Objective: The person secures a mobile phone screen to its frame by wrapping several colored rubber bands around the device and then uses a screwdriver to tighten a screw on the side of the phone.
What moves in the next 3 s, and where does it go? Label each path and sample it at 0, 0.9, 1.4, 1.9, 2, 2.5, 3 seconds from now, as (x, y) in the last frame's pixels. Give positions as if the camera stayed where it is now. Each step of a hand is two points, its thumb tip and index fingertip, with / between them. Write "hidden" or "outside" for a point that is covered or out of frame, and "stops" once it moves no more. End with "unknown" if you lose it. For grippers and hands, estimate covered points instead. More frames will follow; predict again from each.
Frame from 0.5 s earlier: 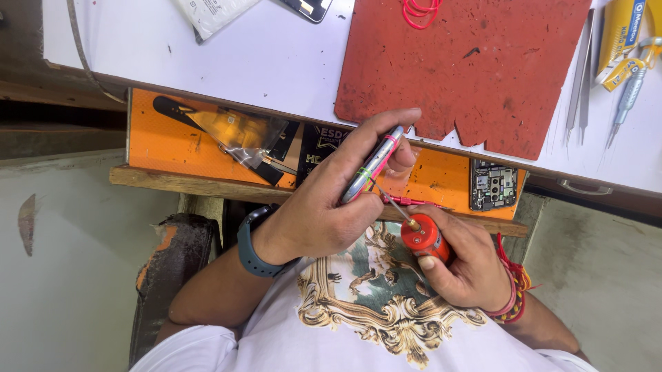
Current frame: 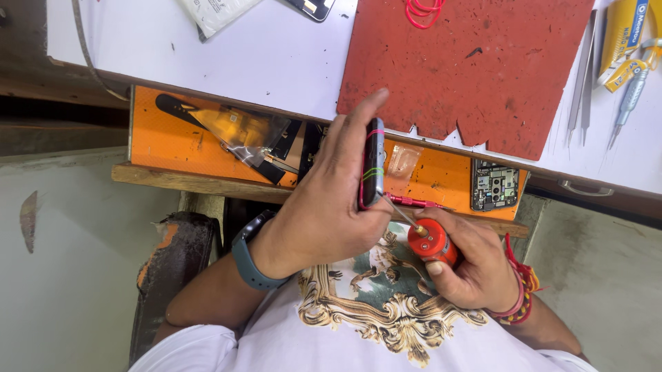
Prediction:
black phone wrapped in colored rubber bands: (372, 163) (320, 167) (317, 165) (329, 106) (337, 95) (351, 88) (349, 89)
red-handled electric screwdriver: (430, 241) (448, 230) (452, 224) (475, 219) (470, 219) (459, 218) (464, 212)
left hand: (377, 199)/(377, 89) (370, 177)/(343, 77) (372, 175)/(360, 74) (375, 119)/(446, 48) (393, 128)/(455, 48) (408, 123)/(461, 54) (404, 119)/(456, 59)
right hand: (429, 262)/(427, 213) (441, 248)/(444, 205) (447, 241)/(451, 198) (469, 238)/(471, 194) (463, 240)/(466, 194) (449, 234)/(457, 192) (455, 229)/(464, 189)

